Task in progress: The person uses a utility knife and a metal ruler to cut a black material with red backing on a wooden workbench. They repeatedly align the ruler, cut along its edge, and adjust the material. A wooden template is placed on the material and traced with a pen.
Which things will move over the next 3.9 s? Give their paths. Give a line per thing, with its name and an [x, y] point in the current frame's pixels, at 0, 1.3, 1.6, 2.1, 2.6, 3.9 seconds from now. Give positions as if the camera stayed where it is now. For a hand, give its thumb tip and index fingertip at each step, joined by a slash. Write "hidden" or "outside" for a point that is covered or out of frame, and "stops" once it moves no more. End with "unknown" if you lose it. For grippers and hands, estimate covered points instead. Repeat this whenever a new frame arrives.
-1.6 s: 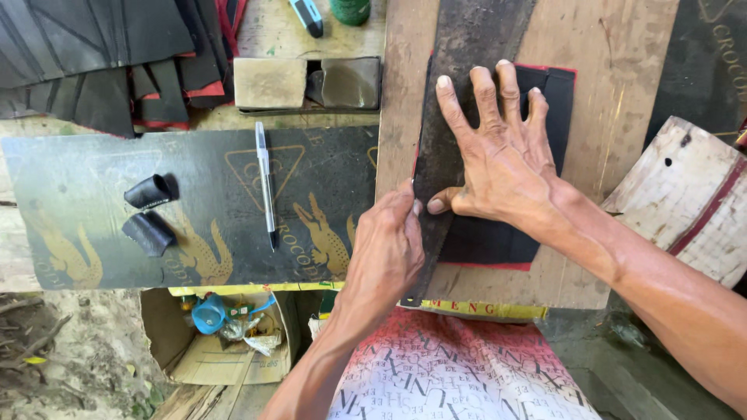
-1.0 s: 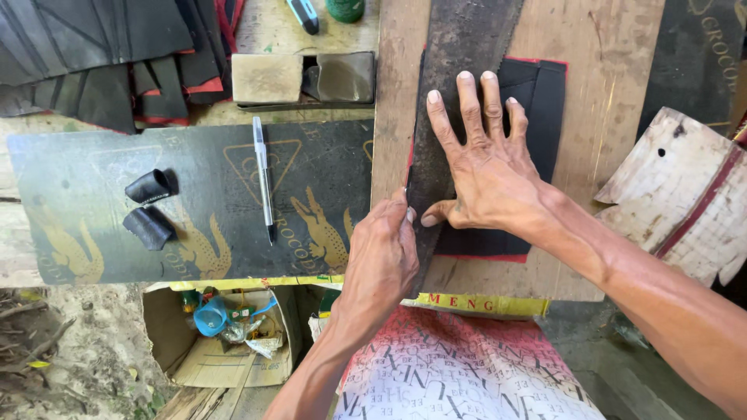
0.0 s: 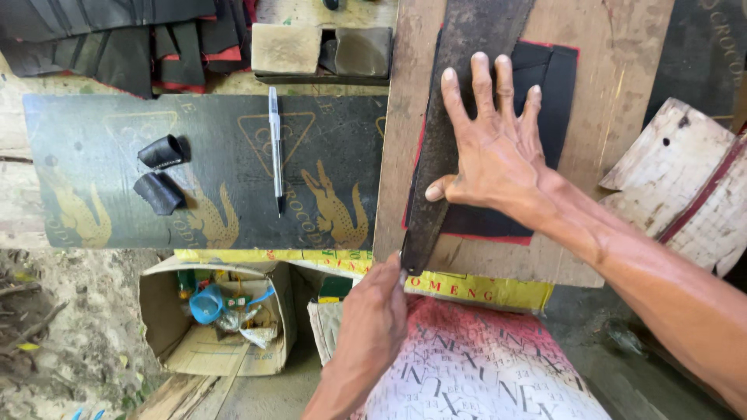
small cutting knife: [402, 257] [420, 164] [415, 189] [409, 241] [395, 242] [421, 169]
left hand: [398, 281]/[406, 261] [417, 179]/[424, 182] [412, 211]/[420, 204] [404, 268]/[411, 239] [395, 254]/[403, 236] [416, 187]/[428, 179]

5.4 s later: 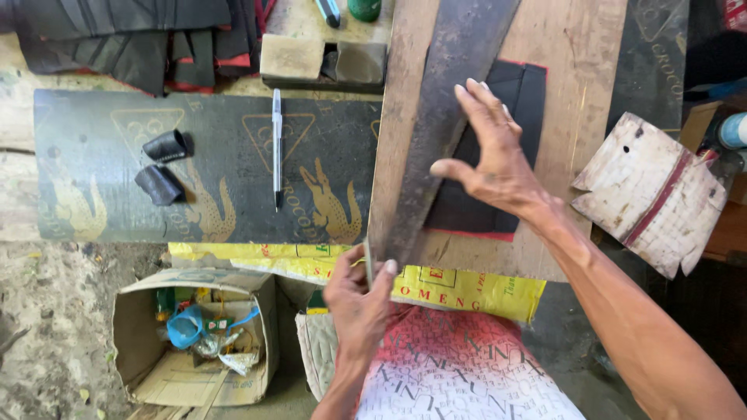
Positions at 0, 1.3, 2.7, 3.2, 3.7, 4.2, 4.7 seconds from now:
small cutting knife: [369, 266] [391, 274] [379, 266] stops
rusty saw blade used as a ruler: [449, 87] [477, 71] [473, 64] [470, 64] [467, 67] stops
black panel with red backing: [484, 152] [509, 174] [525, 169] stops
left hand: [391, 258]/[373, 240] [414, 275]/[406, 267] [407, 256]/[391, 267] stops
right hand: [433, 176]/[461, 93] [557, 221]/[566, 207] [440, 144]/[455, 96] [438, 140]/[452, 94] stops

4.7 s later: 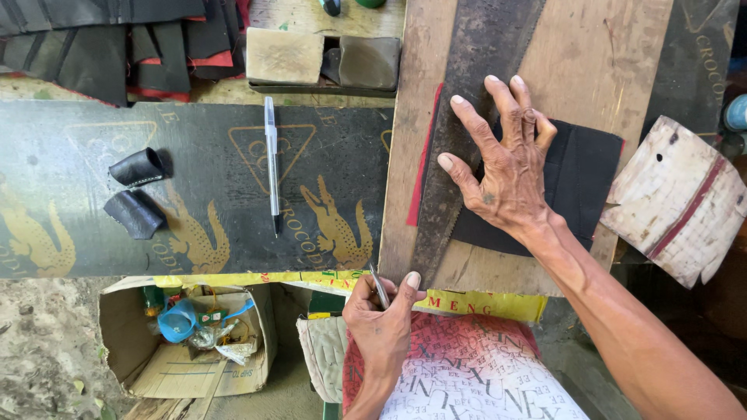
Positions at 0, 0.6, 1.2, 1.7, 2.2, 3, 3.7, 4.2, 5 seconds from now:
small cutting knife: [379, 288] [377, 287] [375, 286] [374, 287] [348, 269] [364, 287] [380, 287] [395, 169] [437, 114]
rusty saw blade used as a ruler: [474, 75] [475, 71] [470, 75] [469, 74] [480, 69] [480, 69] [489, 61] [517, 50] [517, 50]
left hand: [410, 276]/[396, 295] [409, 275]/[395, 294] [407, 274]/[393, 296] [405, 274]/[392, 296] [360, 275]/[363, 266] [397, 277]/[385, 292] [414, 277]/[396, 296] [402, 189]/[399, 161] [435, 126]/[441, 116]
right hand: [439, 160]/[455, 105] [438, 159]/[456, 104] [438, 167]/[451, 105] [435, 218]/[452, 105] [430, 209]/[454, 105] [437, 216]/[458, 104] stops

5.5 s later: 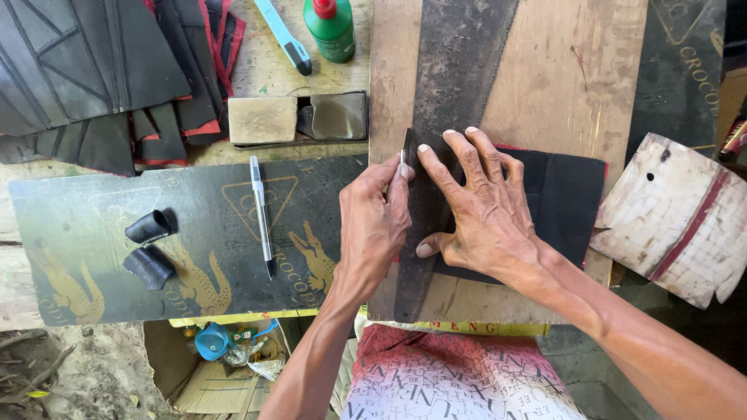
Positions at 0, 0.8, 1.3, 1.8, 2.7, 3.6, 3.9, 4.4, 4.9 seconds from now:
small cutting knife: [405, 157] [412, 154] [402, 279] [325, 231] [351, 181] [357, 177] [339, 173] [356, 186] [326, 170]
left hand: [404, 167]/[407, 153] [409, 171]/[413, 174] [401, 296]/[407, 283] [331, 243]/[346, 242] [341, 152]/[358, 170] [345, 156]/[364, 166] [345, 159]/[368, 170] [339, 156]/[359, 169] [327, 150]/[345, 171]

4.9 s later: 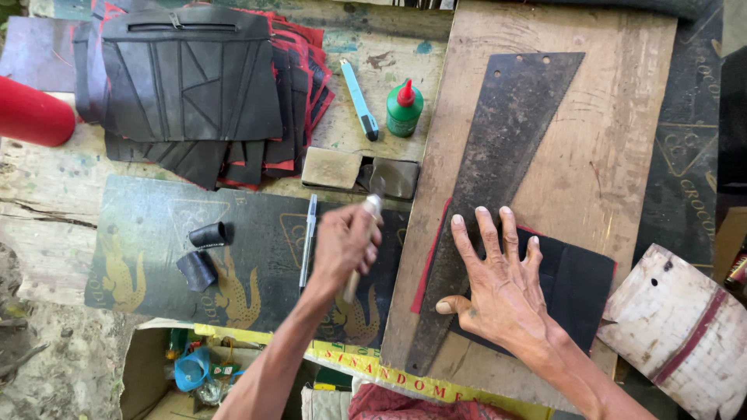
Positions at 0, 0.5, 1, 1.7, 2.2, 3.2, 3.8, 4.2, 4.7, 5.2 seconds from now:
small cutting knife: [368, 222] [371, 219] [384, 238] [376, 231] [370, 212] [364, 208] [375, 214] [384, 218] [374, 204] [377, 213]
left hand: [374, 206]/[382, 227] [372, 210]/[384, 228] [375, 213]/[388, 230] [376, 210]/[388, 230] [373, 206]/[388, 225] [374, 190]/[379, 216] [378, 191]/[385, 217] [379, 194]/[389, 214] [382, 187]/[391, 211] [378, 196]/[384, 223]

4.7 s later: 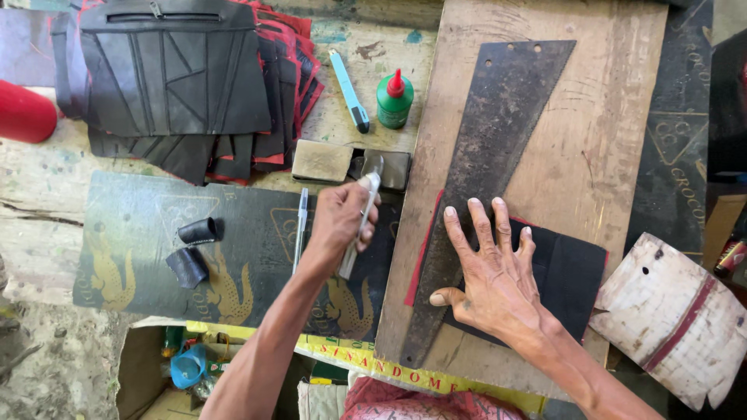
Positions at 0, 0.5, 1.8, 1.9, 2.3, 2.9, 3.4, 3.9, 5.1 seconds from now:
small cutting knife: [365, 207] [368, 214] [379, 204] [372, 198] [382, 202] [385, 202] [367, 192] [378, 204] [372, 202]
left hand: [372, 189]/[382, 212] [368, 198]/[376, 224] [379, 207]/[374, 207] [376, 207]/[372, 208] [379, 211]/[379, 213] [378, 209]/[378, 212] [377, 207]/[373, 211] [381, 215]/[378, 231] [380, 213]/[369, 209]

